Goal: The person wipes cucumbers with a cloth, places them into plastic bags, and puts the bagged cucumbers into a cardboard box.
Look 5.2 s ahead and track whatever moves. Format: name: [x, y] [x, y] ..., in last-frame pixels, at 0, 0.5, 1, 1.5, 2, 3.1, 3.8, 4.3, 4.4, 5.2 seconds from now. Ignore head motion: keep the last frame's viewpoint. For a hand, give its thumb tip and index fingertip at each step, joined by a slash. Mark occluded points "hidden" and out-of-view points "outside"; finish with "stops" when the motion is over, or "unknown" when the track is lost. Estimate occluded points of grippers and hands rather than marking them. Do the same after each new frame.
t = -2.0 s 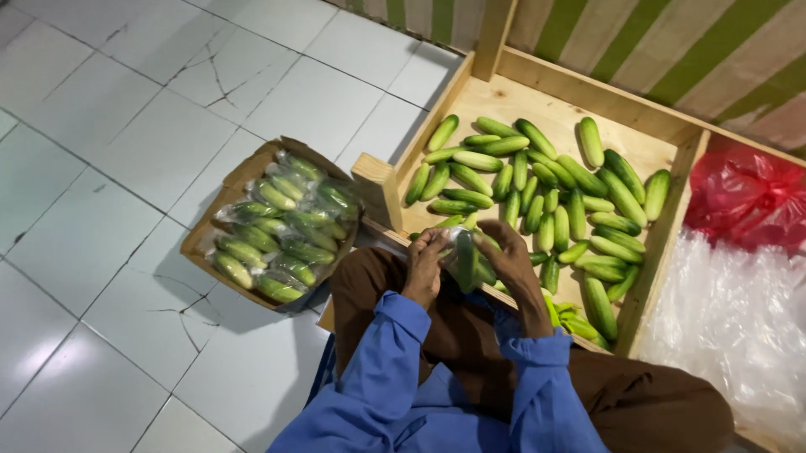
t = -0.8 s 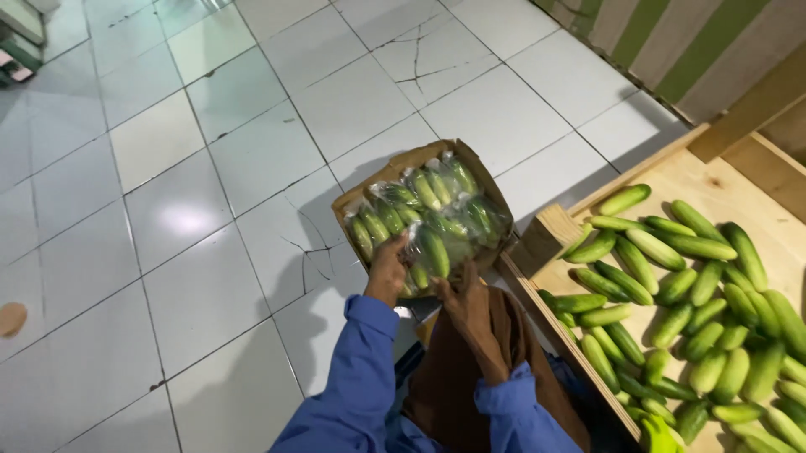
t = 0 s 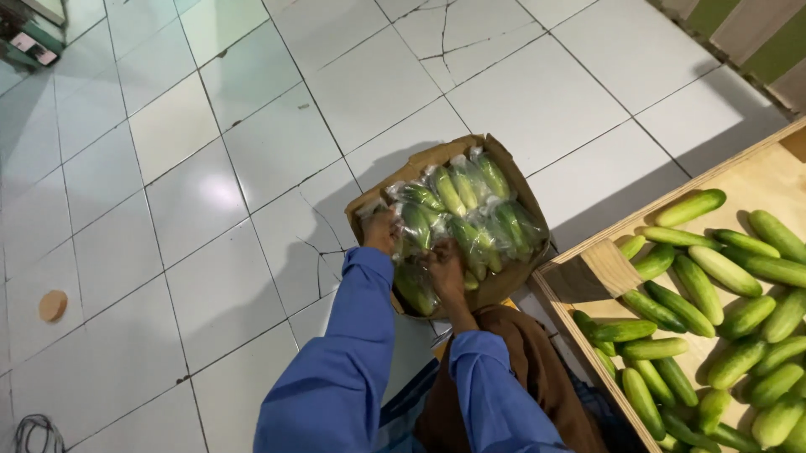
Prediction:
small pale green cucumber: hidden hidden hidden hidden hidden hidden hidden [710, 410] [704, 413] outside
left hand: [392, 206]/[392, 212] [386, 202]/[383, 201] [385, 219]/[382, 216] [389, 235]/[388, 224] [442, 265]/[443, 252] [674, 427]/[694, 416] [722, 426]/[703, 403] [729, 424]/[697, 399] [723, 418]/[697, 389] [716, 449]/[722, 441]
right hand: [428, 249]/[432, 242] [415, 245]/[418, 240] [406, 247]/[417, 238] [416, 253]/[426, 243] [451, 283]/[454, 265] [708, 435]/[740, 422] [710, 446]/[734, 410] outside/[722, 439] outside outside

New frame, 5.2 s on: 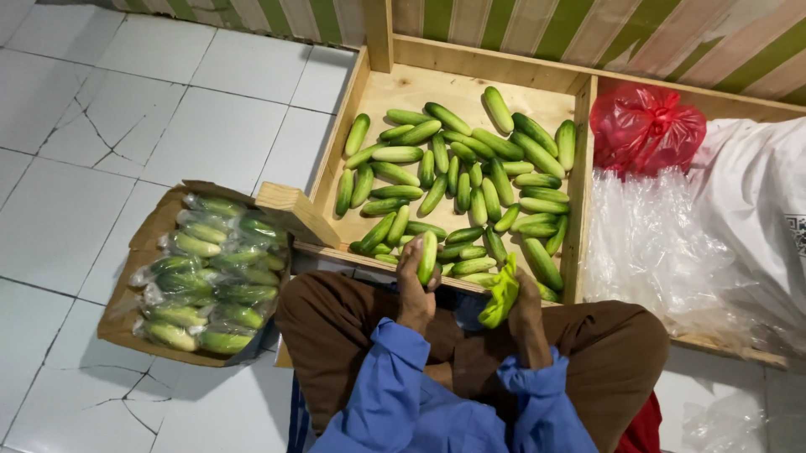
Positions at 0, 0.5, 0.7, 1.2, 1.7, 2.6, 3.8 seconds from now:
neon yellow-green cloth: [500, 296] [462, 317] [469, 291] [471, 297] [483, 282] [472, 309] [506, 276]
small pale green cucumber: [427, 257] [458, 279] [464, 296] [469, 296] [477, 300] [481, 291] [487, 299]
left hand: [417, 242]/[425, 236] [453, 264]/[460, 256] [465, 274]/[469, 262] [467, 274]/[477, 265] [474, 275]/[480, 264] [475, 273]/[484, 264] [488, 278]/[490, 271]
right hand: [507, 271]/[505, 259] [471, 325]/[477, 308] [494, 304]/[484, 284] [489, 313]/[483, 293] [505, 301]/[497, 280] [495, 331]/[485, 305] [517, 275]/[515, 255]

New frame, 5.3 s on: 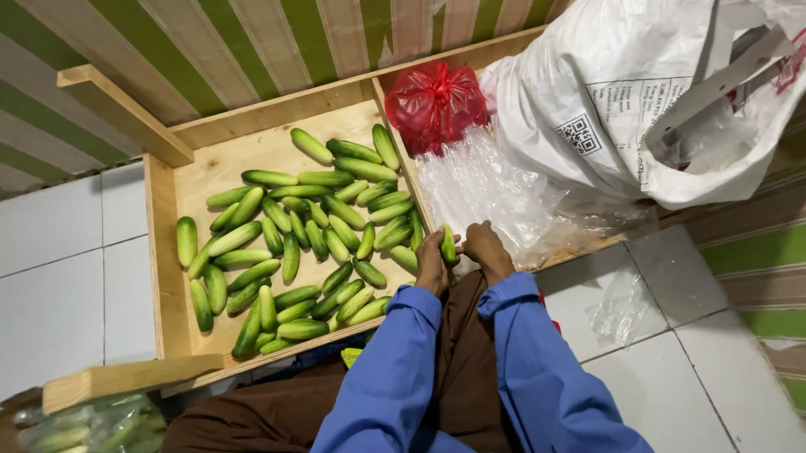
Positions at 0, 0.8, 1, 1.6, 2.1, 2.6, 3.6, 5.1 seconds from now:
small pale green cucumber: [448, 245] [447, 245] [445, 247] [444, 251] [442, 250] [429, 240] [367, 287] [318, 313]
clear plastic bag: hidden hidden hidden [468, 202] [465, 192] [424, 168] [282, 273] [300, 321]
left hand: [443, 228]/[446, 232] [441, 232]/[443, 232] [439, 232]/[441, 233] [439, 236]/[441, 238] [437, 236]/[442, 236] [412, 216]/[435, 228] [329, 298]/[332, 288] [300, 331]/[302, 308]
right hand: [461, 249]/[469, 238] [465, 237]/[470, 223] [463, 239]/[462, 228] [475, 231]/[477, 234] [467, 219]/[475, 215] [449, 227]/[439, 214] [351, 307]/[358, 284] [319, 321]/[304, 307]

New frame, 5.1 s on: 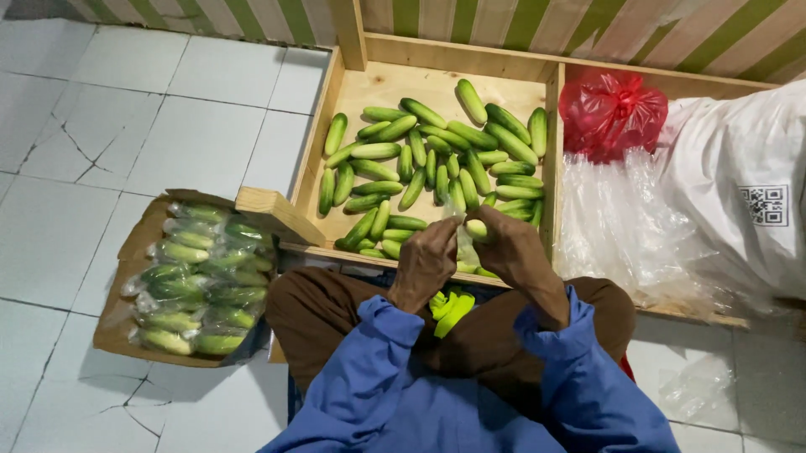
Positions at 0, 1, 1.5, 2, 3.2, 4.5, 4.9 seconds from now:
small pale green cucumber: [477, 230] [480, 232] [474, 238] [465, 244] [473, 251] [482, 267] [474, 265]
clear plastic bag: [458, 230] [470, 237] [468, 235] [465, 235] [476, 244] [486, 259] [478, 257]
left hand: [453, 238]/[465, 220] [460, 219]/[461, 223] [462, 211]/[466, 214] [452, 207]/[449, 210] [478, 224]/[474, 224] [496, 244]/[495, 241] [485, 240]/[482, 232]
right hand: [473, 238]/[471, 220] [484, 247]/[482, 224] [483, 253]/[479, 239] [483, 234]/[479, 233] [527, 306]/[532, 290] [498, 244]/[502, 237] [492, 252]/[498, 245]

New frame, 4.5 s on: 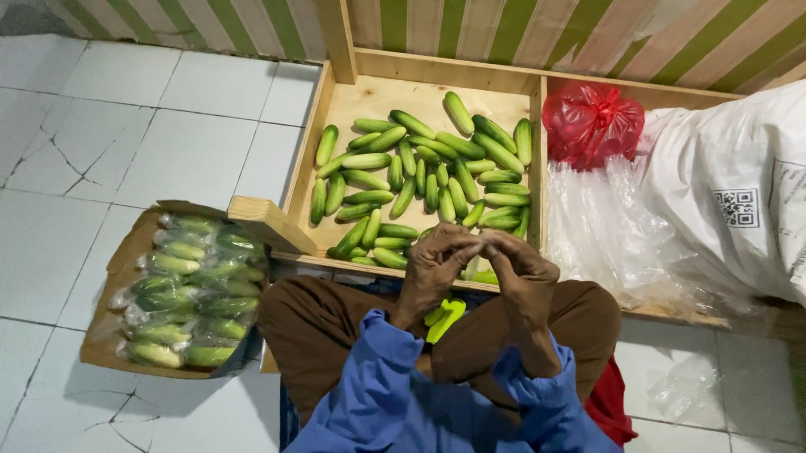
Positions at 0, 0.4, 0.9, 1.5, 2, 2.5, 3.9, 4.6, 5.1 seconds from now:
small pale green cucumber: [470, 267] [463, 265] [447, 281] [456, 238] [444, 277] [441, 236] [447, 264] stops
clear plastic bag: [474, 259] [467, 258] [452, 275] [453, 239] [448, 276] [441, 238] [441, 262] [446, 262] [447, 258]
left hand: [483, 244]/[482, 241] [473, 241]/[470, 233] [481, 256]/[471, 236] [440, 241]/[460, 258] [444, 252]/[451, 256] [436, 263]/[434, 267] [437, 259]/[435, 258] [443, 259]/[442, 251] [446, 248]/[445, 240]
right hand: [485, 245]/[489, 238] [480, 252]/[485, 245] [478, 267]/[481, 248] [471, 241]/[477, 234] [463, 296]/[463, 289] [455, 283]/[453, 276] [446, 268]/[439, 252] [445, 260]/[445, 247] [450, 251]/[450, 243]

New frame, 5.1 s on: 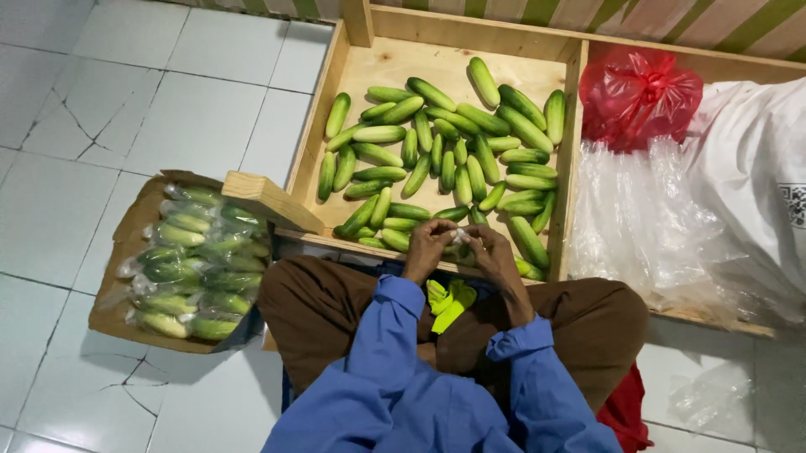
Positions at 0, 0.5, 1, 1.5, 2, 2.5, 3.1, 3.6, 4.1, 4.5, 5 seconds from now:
small pale green cucumber: [458, 250] [472, 250] [467, 249] [463, 244] [462, 241] [450, 233] [450, 235] [428, 235] [381, 236] [291, 243] [166, 285]
clear plastic bag: [458, 245] [471, 244] [467, 241] [463, 236] [462, 234] [448, 231] [446, 233] [424, 234] [379, 235] [285, 243] [162, 286]
left hand: [458, 234]/[458, 226] [469, 243]/[467, 224] [462, 225]/[462, 222] [460, 214]/[458, 216] [464, 214]/[463, 207] [437, 210]/[435, 210] [440, 222]/[434, 212] [409, 222]/[407, 219] [358, 220]/[356, 223] [258, 231]/[260, 238] [132, 275]/[136, 282]
right hand: [462, 238]/[462, 229] [467, 228]/[467, 230] [473, 223]/[477, 216] [467, 227]/[470, 213] [472, 221]/[466, 214] [452, 238]/[463, 214] [451, 235]/[458, 216] [434, 235]/[438, 225] [394, 244]/[401, 233] [307, 250]/[324, 237] [179, 300]/[183, 285]

